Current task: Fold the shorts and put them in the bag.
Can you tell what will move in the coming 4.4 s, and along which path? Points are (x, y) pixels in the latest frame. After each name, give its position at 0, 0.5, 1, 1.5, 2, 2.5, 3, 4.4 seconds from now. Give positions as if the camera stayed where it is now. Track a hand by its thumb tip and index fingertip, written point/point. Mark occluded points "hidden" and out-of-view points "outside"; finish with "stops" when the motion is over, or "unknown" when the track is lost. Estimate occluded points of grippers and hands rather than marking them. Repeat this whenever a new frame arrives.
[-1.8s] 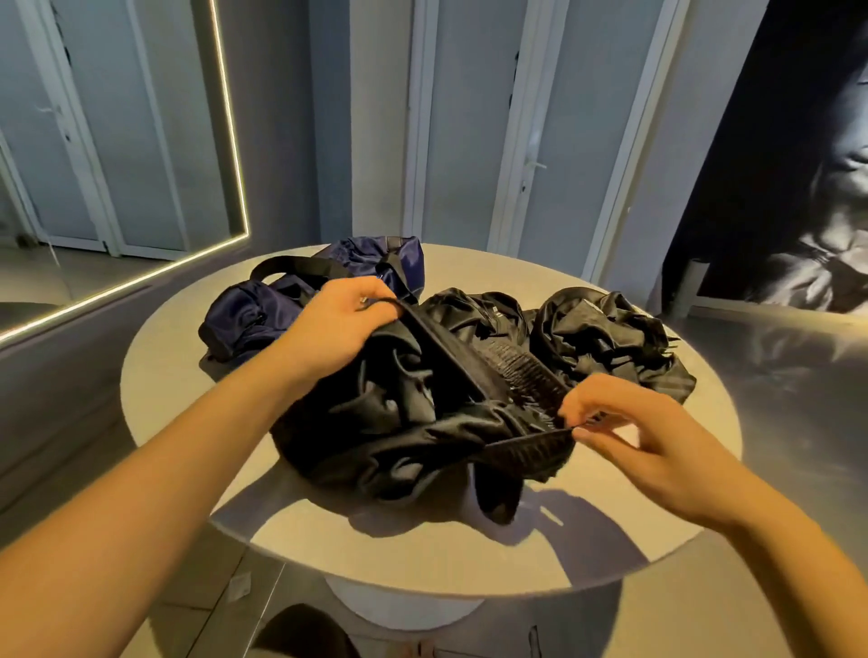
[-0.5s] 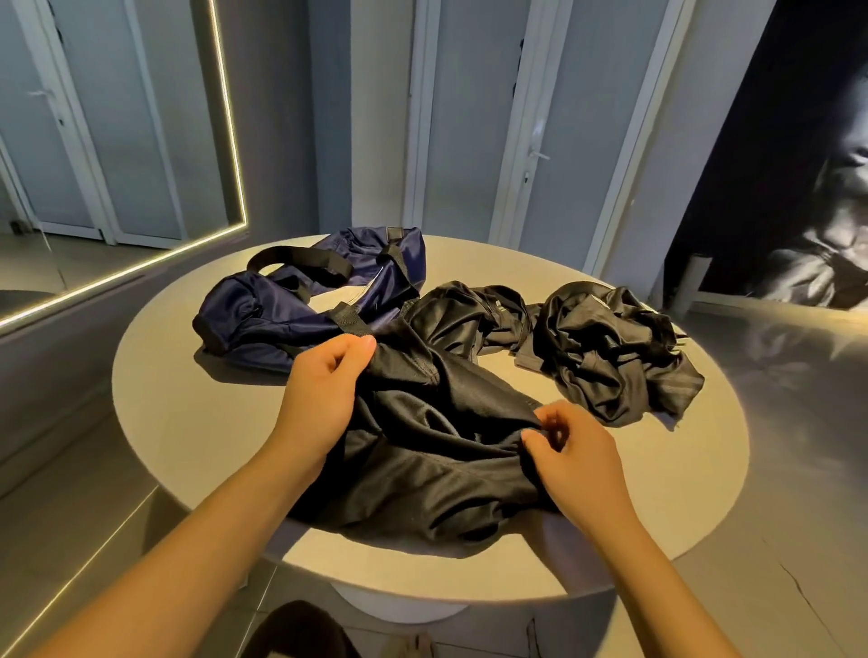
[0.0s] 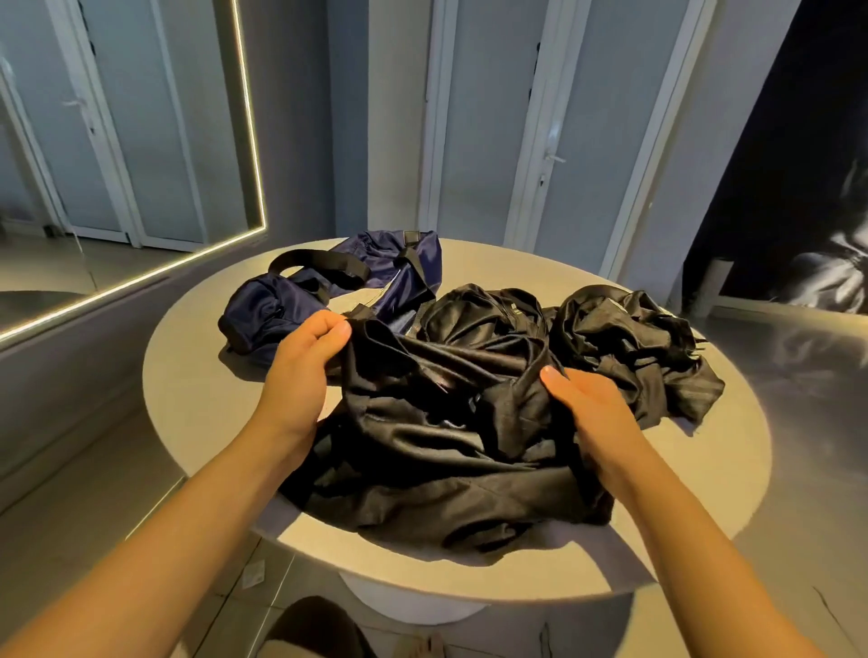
black shorts with white stripes: (448, 437) (456, 460) (455, 467) (465, 473) (453, 457) (459, 477) (468, 476) (474, 462)
left hand: (348, 324)/(359, 346) (401, 359)/(398, 342) (392, 395)/(386, 394) (473, 419)/(468, 401) (403, 310)/(406, 320) (483, 390)/(442, 412) (486, 458)/(448, 456) (444, 398)/(452, 416)
right hand: (539, 368)/(531, 397) (556, 402)/(542, 425) (580, 405)/(568, 430) (555, 407)/(554, 397) (568, 410)/(557, 419) (569, 413)/(555, 417) (573, 417)/(559, 424) (606, 529)/(607, 530)

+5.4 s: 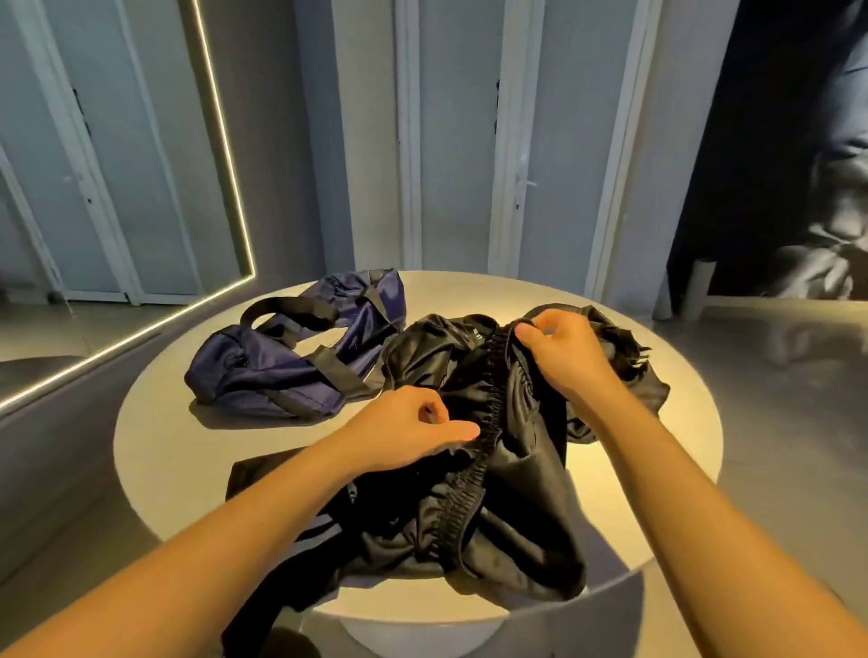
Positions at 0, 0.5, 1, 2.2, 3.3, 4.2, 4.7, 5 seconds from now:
black shorts with white stripes: (441, 482) (435, 518) (409, 522) (432, 518) (230, 435) (256, 500) (308, 578) (322, 574)
left hand: (482, 426)/(448, 439) (481, 504)/(462, 493) (489, 488)/(461, 501) (447, 433)/(438, 446) (74, 65)/(53, 77) (172, 282)/(165, 293) (323, 441)/(285, 446) (282, 461)/(258, 470)
right hand: (517, 322)/(518, 338) (563, 457)/(559, 468) (524, 421)/(512, 433) (607, 446)/(596, 456) (480, 212)/(469, 231) (330, 319)/(346, 345) (451, 432)/(477, 451) (467, 412)/(488, 429)

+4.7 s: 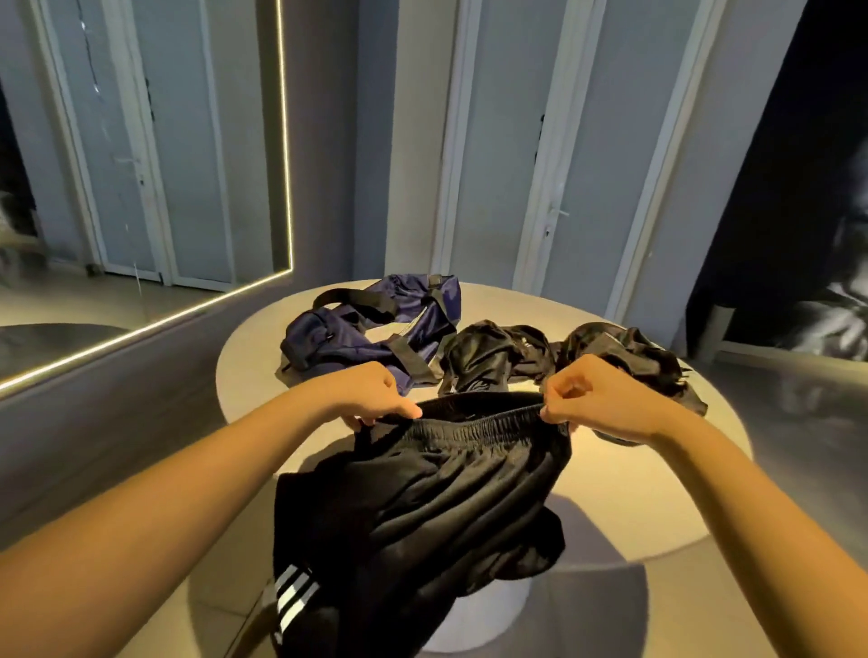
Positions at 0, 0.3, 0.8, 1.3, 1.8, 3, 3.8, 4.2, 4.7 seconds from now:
black shorts with white stripes: (414, 516) (421, 515) (461, 431) (485, 416) (484, 395) (498, 355) (488, 471) (498, 539) (485, 449)
left hand: (420, 409)/(387, 409) (382, 422)/(364, 427) (358, 229)/(357, 244) (361, 154)/(337, 171) (375, 143)/(353, 127) (423, 159)/(415, 175) (356, 459)/(373, 463) (354, 469)/(376, 463) (395, 348)/(406, 336)
right hand: (543, 409)/(568, 425) (554, 395)/(573, 411) (595, 265)/(636, 292) (757, 136)/(768, 167) (660, 154)/(715, 177) (634, 181)/(631, 179) (628, 492)/(638, 479) (657, 523)/(662, 511) (584, 364)/(579, 368)

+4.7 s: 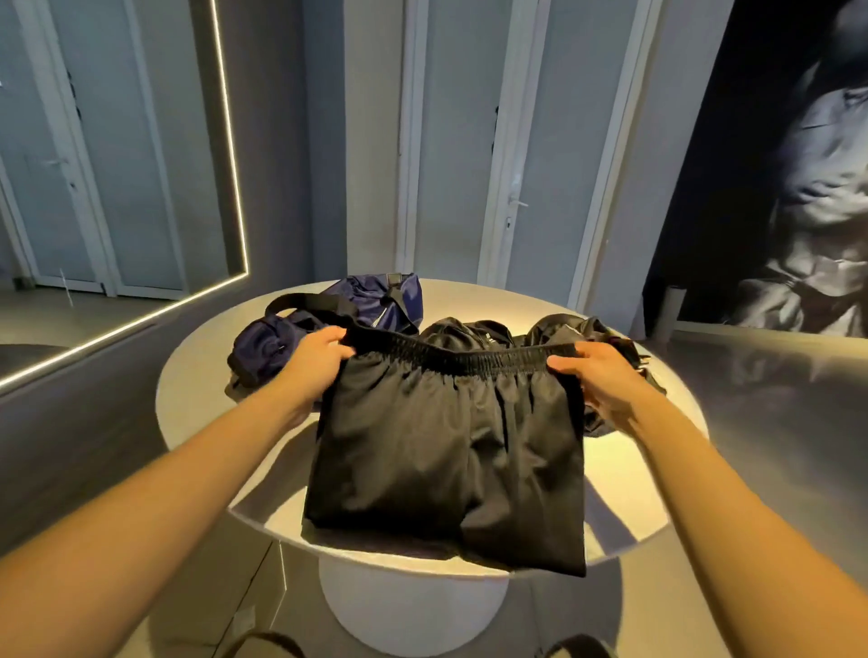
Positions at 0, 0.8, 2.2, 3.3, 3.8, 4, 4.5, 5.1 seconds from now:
black shorts with white stripes: (450, 454) (448, 477) (444, 471) (456, 472) (459, 474) (448, 476) (447, 487) (451, 481)
left hand: (350, 355)/(362, 342) (369, 378)/(359, 369) (353, 497)/(335, 519) (420, 444)/(421, 432) (459, 509)/(429, 454) (455, 508)/(419, 456) (391, 492)/(392, 452) (385, 503)/(386, 468)
right hand: (545, 359)/(540, 364) (524, 402)/(532, 405) (505, 475)/(518, 446) (509, 478)/(520, 443) (502, 443)/(505, 415) (466, 473)/(467, 441) (488, 471)/(492, 434) (421, 574)/(415, 561)

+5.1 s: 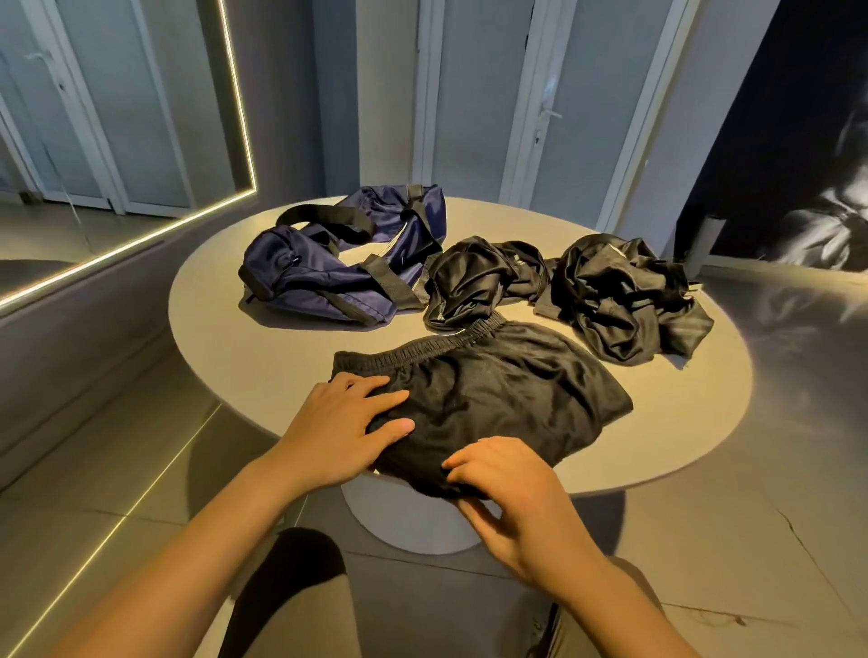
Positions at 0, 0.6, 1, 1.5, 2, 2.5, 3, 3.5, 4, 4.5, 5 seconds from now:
black shorts with white stripes: (481, 404) (498, 392) (548, 384) (543, 376) (553, 386) (545, 401) (497, 416) (490, 398) (506, 401) (516, 405) (518, 363)
left hand: (412, 423)/(410, 389) (452, 418)/(434, 351) (482, 383)/(475, 374) (504, 325)/(500, 332) (555, 326)/(556, 315) (548, 365)/(542, 346) (506, 376)/(510, 353) (531, 495)/(547, 423) (554, 486)/(549, 465) (515, 367)/(515, 403) (517, 246)/(506, 223)
right hand: (450, 493)/(444, 481) (554, 362)/(555, 395) (625, 354)/(610, 373) (630, 330)/(639, 352) (623, 347)/(620, 365) (630, 373)/(637, 390) (536, 394)/(523, 400) (547, 391)/(533, 385) (572, 423)/(555, 413) (566, 447)/(560, 435) (576, 260)/(564, 250)

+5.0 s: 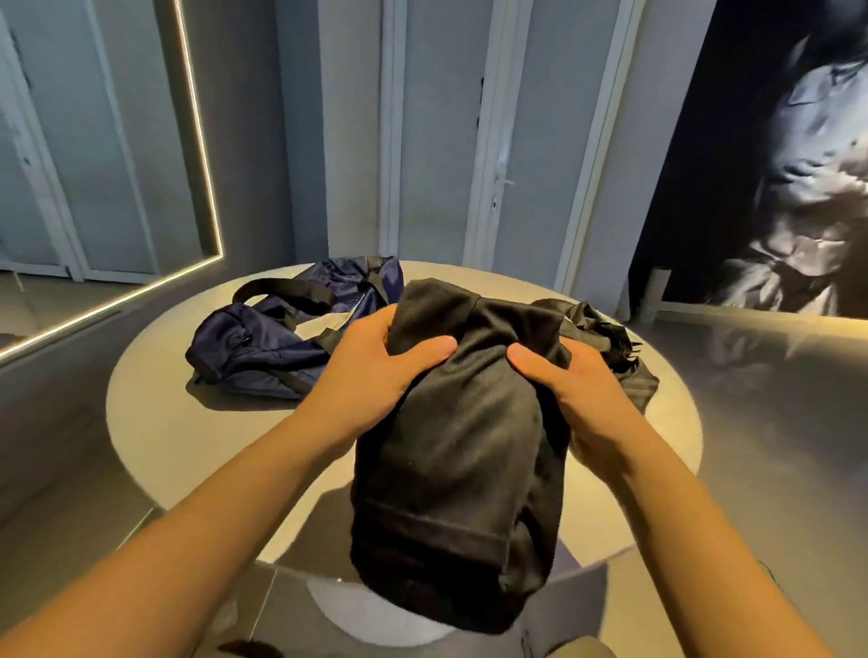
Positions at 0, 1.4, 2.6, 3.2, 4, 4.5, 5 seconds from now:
black shorts with white stripes: (461, 448) (496, 443) (475, 478) (472, 455) (479, 445) (470, 439) (449, 436)
left hand: (451, 334)/(442, 310) (521, 523)/(530, 471) (441, 462)/(459, 439) (450, 521)/(446, 467) (492, 499)/(491, 423) (493, 508)/(481, 430) (454, 493)/(462, 448)
right hand: (510, 343)/(501, 331) (534, 385)/(524, 371) (477, 512)/(458, 473) (491, 442)/(481, 420) (507, 409)/(499, 398) (484, 398)/(464, 391) (445, 402)/(448, 403)

